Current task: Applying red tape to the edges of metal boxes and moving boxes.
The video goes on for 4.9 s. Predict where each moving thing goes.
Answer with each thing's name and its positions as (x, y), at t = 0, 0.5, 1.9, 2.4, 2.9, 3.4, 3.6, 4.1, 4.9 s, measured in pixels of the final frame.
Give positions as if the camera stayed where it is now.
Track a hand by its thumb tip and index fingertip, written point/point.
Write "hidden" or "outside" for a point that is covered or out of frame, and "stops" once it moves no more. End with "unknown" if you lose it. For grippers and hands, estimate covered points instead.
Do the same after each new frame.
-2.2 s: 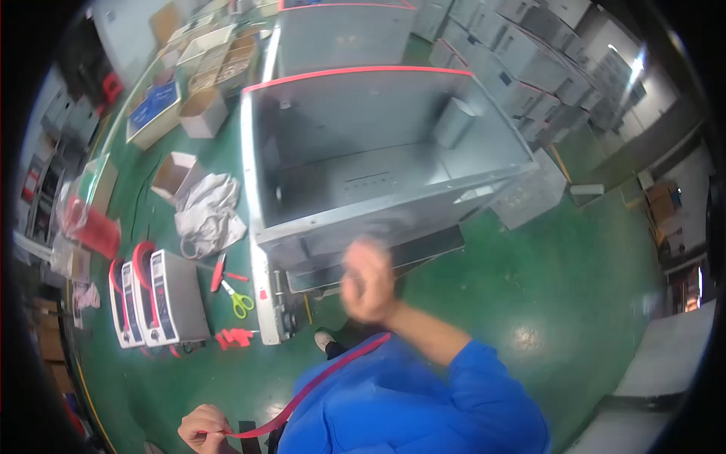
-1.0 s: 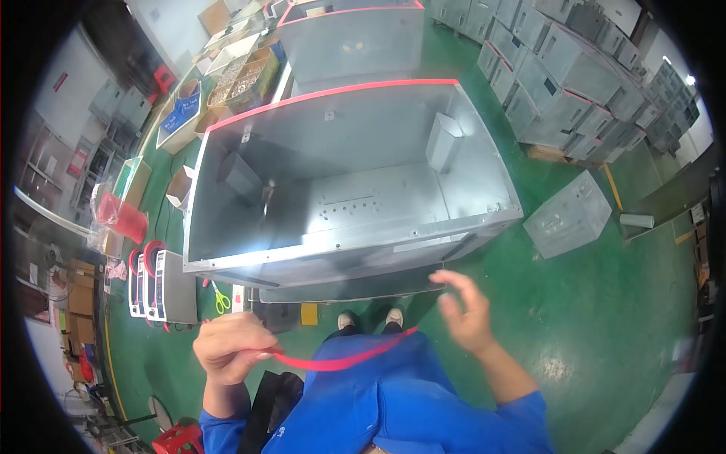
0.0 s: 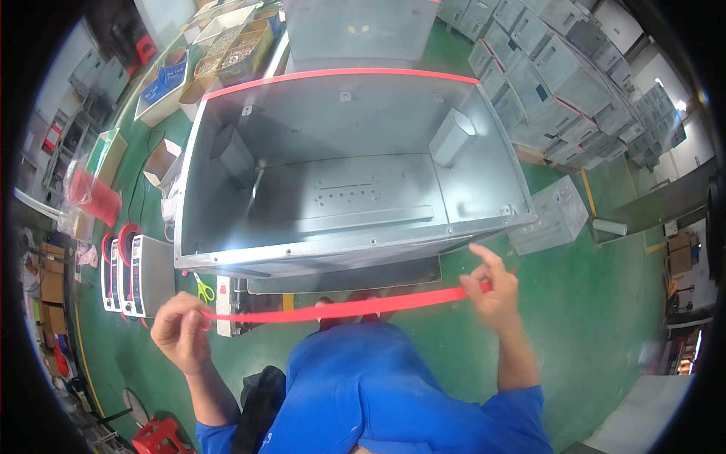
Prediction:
long red tape strip: (346, 309) (366, 266) (400, 231) (401, 232) (404, 230) (403, 232) (401, 231) (397, 233) (381, 240)
left hand: (195, 311)/(195, 303) (140, 259)/(141, 248) (154, 249)/(153, 252) (155, 249)/(153, 253) (156, 250)/(153, 256) (156, 251)/(153, 257) (156, 252)/(154, 258) (157, 254)/(154, 259) (163, 255)/(160, 257)
right hand: (460, 277)/(472, 250) (533, 261)/(533, 255) (530, 211)/(531, 213) stops

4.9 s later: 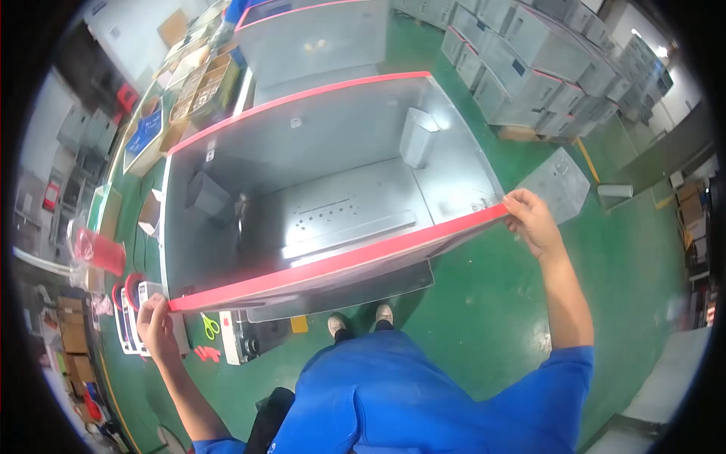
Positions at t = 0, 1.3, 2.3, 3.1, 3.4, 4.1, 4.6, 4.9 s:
long red tape strip: (338, 263) (321, 269) (300, 274) (274, 279) (279, 275) (258, 285) stops
left hand: (159, 303)/(156, 305) (165, 305)/(163, 312) (171, 304)/(168, 308) (176, 302)/(172, 306) stops
right hand: (506, 199)/(505, 201) (444, 246)/(443, 205) (416, 255)/(410, 216) (354, 276)/(334, 246) unknown

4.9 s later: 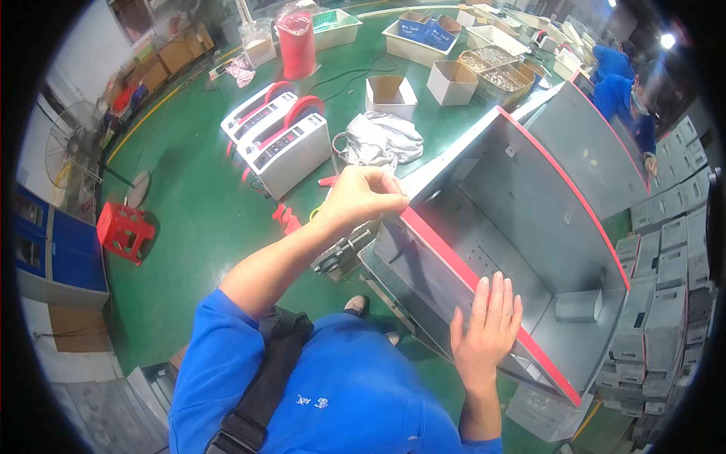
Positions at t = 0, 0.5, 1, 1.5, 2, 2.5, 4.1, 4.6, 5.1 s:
open gray metal box: (499, 258) (499, 258) (499, 258) (498, 266) (499, 271) (495, 262) (514, 267) stops
long red tape strip: (492, 297) (490, 295) (483, 293) (507, 320) (509, 333) (538, 338) (563, 349) (557, 355) (557, 355)
short red tape strip: hidden hidden hidden hidden hidden hidden (258, 173) (271, 304) (342, 355)
left hand: (406, 203)/(397, 205) (404, 206)/(397, 207) (374, 186)/(375, 167) (383, 208)/(404, 194) (431, 200)/(430, 205) (474, 346)/(474, 335) (256, 179)/(259, 176) (266, 285)/(265, 282) (312, 333)/(330, 325)
right hand: (466, 309)/(485, 280) (467, 310)/(484, 281) (398, 245)/(410, 212) (501, 352)/(528, 341) (590, 390)/(598, 384) (633, 306)/(631, 300) (451, 370)/(484, 369) (286, 325)/(305, 309) (374, 390)/(379, 382)

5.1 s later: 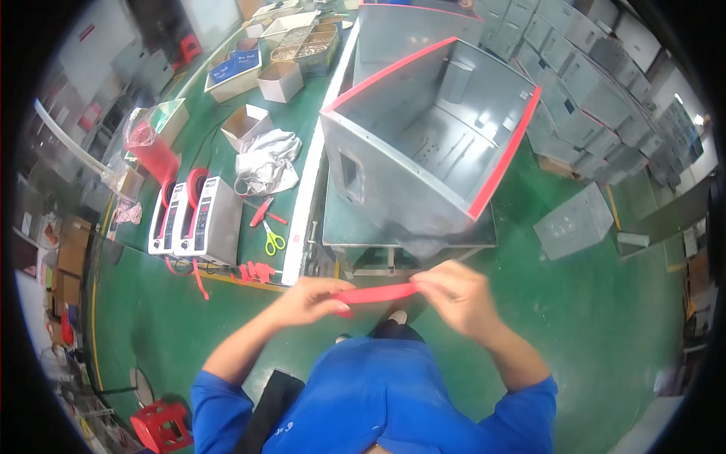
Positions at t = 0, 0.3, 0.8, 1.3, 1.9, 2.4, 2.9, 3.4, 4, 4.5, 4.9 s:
short red tape strip: (378, 294) (408, 209) (401, 159) (402, 162) (401, 167) (401, 167) (400, 166) (400, 167) (401, 167) (400, 167) (389, 183)
left hand: (344, 307)/(350, 289) (310, 208)/(311, 202) (314, 116)/(312, 117) (321, 107)/(318, 110) stops
right hand: (424, 289)/(420, 279) (504, 220)/(505, 217) (490, 205)/(490, 204) (485, 213)/(486, 218) (482, 218)/(481, 224) (481, 218)/(479, 226) (480, 217)/(480, 225) (480, 218)/(479, 225) (480, 219)/(479, 226) (480, 220)/(480, 225) (488, 219)/(490, 215)

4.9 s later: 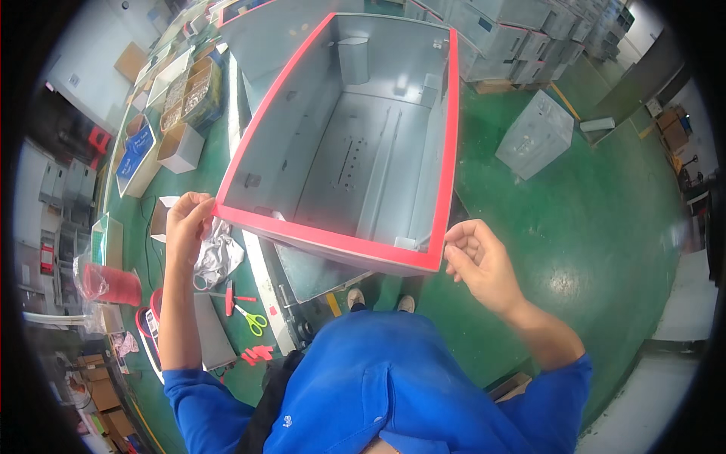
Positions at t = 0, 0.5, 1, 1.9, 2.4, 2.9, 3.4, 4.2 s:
short red tape strip: (323, 237) (325, 236) (309, 226) (310, 224) (310, 224) (311, 223) (307, 223) (313, 234)
left hand: (209, 201)/(207, 204) (211, 200)/(209, 201) (223, 199)/(224, 199) (227, 200)/(224, 201) (228, 201)/(225, 201) (229, 203)/(226, 199) (226, 193)/(233, 184) (226, 197)/(232, 180)
right hand: (447, 251)/(448, 240) (456, 242)/(460, 235) (445, 270)/(439, 255) (452, 267)/(443, 253) (453, 266)/(443, 252) (452, 267)/(443, 253) (420, 276)/(418, 248) (244, 247)/(233, 210)

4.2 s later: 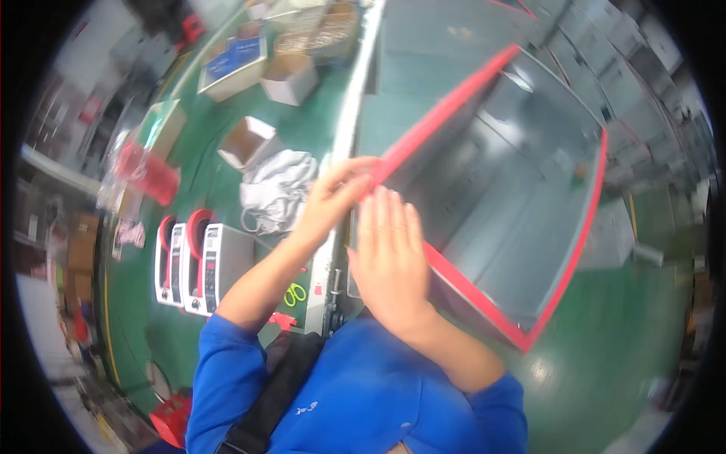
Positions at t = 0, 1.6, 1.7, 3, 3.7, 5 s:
open gray metal box: (482, 204) (471, 198) (472, 197) (470, 178) (477, 178) (468, 174)
long red tape strip: (582, 242) (579, 242) (579, 243) (560, 237) (489, 101) (529, 229)
short red tape strip: (445, 270) (421, 244) (421, 244) (415, 266) (359, 159) (347, 162)
short red tape strip: hidden hidden hidden (213, 335) (213, 335) (517, 392)
left hand: (361, 180)/(370, 161) (330, 152)/(319, 138) (326, 152)/(314, 139) (482, 325)/(443, 301) (266, 326)/(248, 326) (476, 392)/(478, 384)
right hand: (365, 246)/(376, 205) (508, 347)/(508, 306) (507, 348)/(507, 308) (578, 149)/(588, 156) (564, 278)/(558, 257) (543, 377)/(543, 375)

